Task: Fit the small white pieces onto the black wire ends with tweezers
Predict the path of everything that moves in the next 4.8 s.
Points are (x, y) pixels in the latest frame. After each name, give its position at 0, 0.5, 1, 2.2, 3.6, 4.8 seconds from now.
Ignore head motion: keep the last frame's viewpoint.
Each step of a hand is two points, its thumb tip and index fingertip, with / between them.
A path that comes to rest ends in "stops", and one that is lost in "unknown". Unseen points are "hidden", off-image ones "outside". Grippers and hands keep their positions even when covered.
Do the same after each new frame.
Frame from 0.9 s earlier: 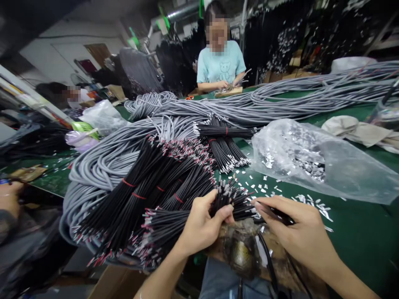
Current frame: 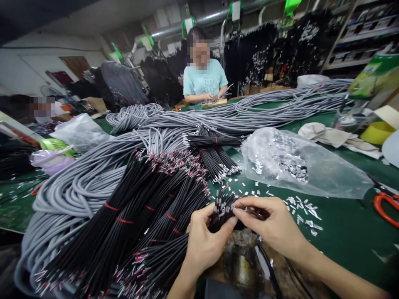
left hand: (236, 218)/(231, 228) (237, 217)/(233, 221) (238, 219)/(231, 224) (227, 211)/(225, 228) (233, 214)/(229, 223) (235, 217)/(234, 220)
right hand: (236, 211)/(232, 212) (240, 216)/(231, 211) (241, 216)/(231, 213) (237, 210)/(227, 209) (239, 215)/(233, 221) (236, 212)/(229, 208)

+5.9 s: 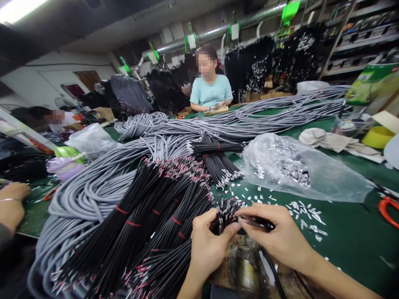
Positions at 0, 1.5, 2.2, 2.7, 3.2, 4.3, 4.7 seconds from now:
black tweezers: (259, 222) (257, 219) (256, 215) (259, 218) (257, 219) (255, 211) (260, 213)
left hand: (240, 221)/(235, 225) (233, 216)/(230, 222) (241, 226)/(234, 233) (237, 223)/(232, 231) (236, 223)/(231, 227) (241, 228)/(234, 227) (237, 224)/(231, 228)
right hand: (246, 221)/(236, 220) (242, 215)/(233, 213) (239, 215)/(243, 225) (243, 214)/(236, 213) (243, 219)/(241, 224) (238, 218)/(234, 222) (243, 208)/(237, 206)

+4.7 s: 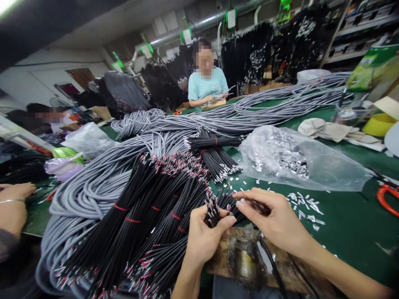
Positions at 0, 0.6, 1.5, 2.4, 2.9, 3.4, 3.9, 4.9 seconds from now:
black tweezers: (257, 205) (253, 207) (254, 214) (241, 208) (252, 207) (238, 219) (257, 206) (254, 209)
left hand: (234, 216)/(228, 221) (235, 215)/(234, 221) (232, 211)/(232, 220) (223, 203)/(226, 214) (220, 202)/(223, 195) (209, 198)/(211, 198) (231, 209)/(230, 209) (226, 208)/(228, 215)
right hand: (240, 201)/(234, 199) (236, 208)/(233, 213) (242, 208)/(240, 214) (235, 209)/(233, 200) (236, 208)/(233, 195) (238, 218)/(221, 204) (237, 203)/(232, 205) (238, 205)/(228, 203)

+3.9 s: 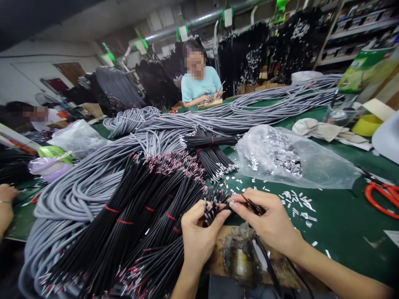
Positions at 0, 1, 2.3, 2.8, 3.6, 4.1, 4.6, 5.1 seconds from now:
black tweezers: (253, 206) (250, 209) (253, 203) (245, 206) (247, 211) (247, 211) (246, 211) (249, 210)
left hand: (227, 209)/(226, 209) (222, 208)/(224, 215) (234, 219)/(234, 229) (219, 204)/(222, 214) (222, 208)/(219, 210) (222, 209)/(220, 211) (219, 207)/(220, 213) (227, 213)/(222, 214)
right hand: (233, 203)/(229, 205) (234, 205)/(224, 203) (238, 201)/(233, 204) (230, 206)/(224, 194) (232, 207)/(223, 202) (232, 206)/(223, 205) (232, 207)/(223, 204) (233, 208)/(227, 210)

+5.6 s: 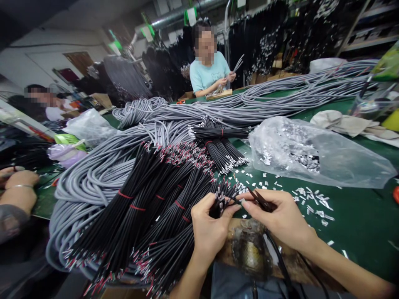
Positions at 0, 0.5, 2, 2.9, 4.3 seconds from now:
left hand: (237, 205)/(231, 207) (238, 204)/(231, 206) (234, 200)/(231, 202) (242, 209)/(242, 220) (232, 197)/(232, 202)
right hand: (245, 202)/(235, 199) (246, 201)/(237, 200) (246, 200)/(237, 194) (247, 199)/(240, 199) (246, 196)/(240, 182)

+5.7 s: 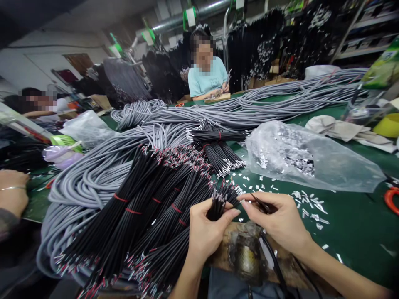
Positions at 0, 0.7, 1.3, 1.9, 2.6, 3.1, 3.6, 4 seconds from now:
black tweezers: (263, 205) (268, 207) (255, 210) (258, 209) (262, 213) (265, 201) (256, 206) (257, 209)
left hand: (238, 211)/(233, 212) (228, 201)/(231, 203) (233, 203)/(232, 205) (230, 203)/(229, 207) (241, 213)/(230, 213) (236, 209)/(238, 219) (232, 203)/(229, 211) (235, 206)/(227, 205)
right hand: (242, 203)/(236, 202) (249, 198)/(243, 199) (241, 206)/(232, 199) (242, 204)/(231, 201) (244, 210)/(233, 206) (247, 197)/(242, 197) (242, 203)/(233, 193) (243, 206)/(233, 201)

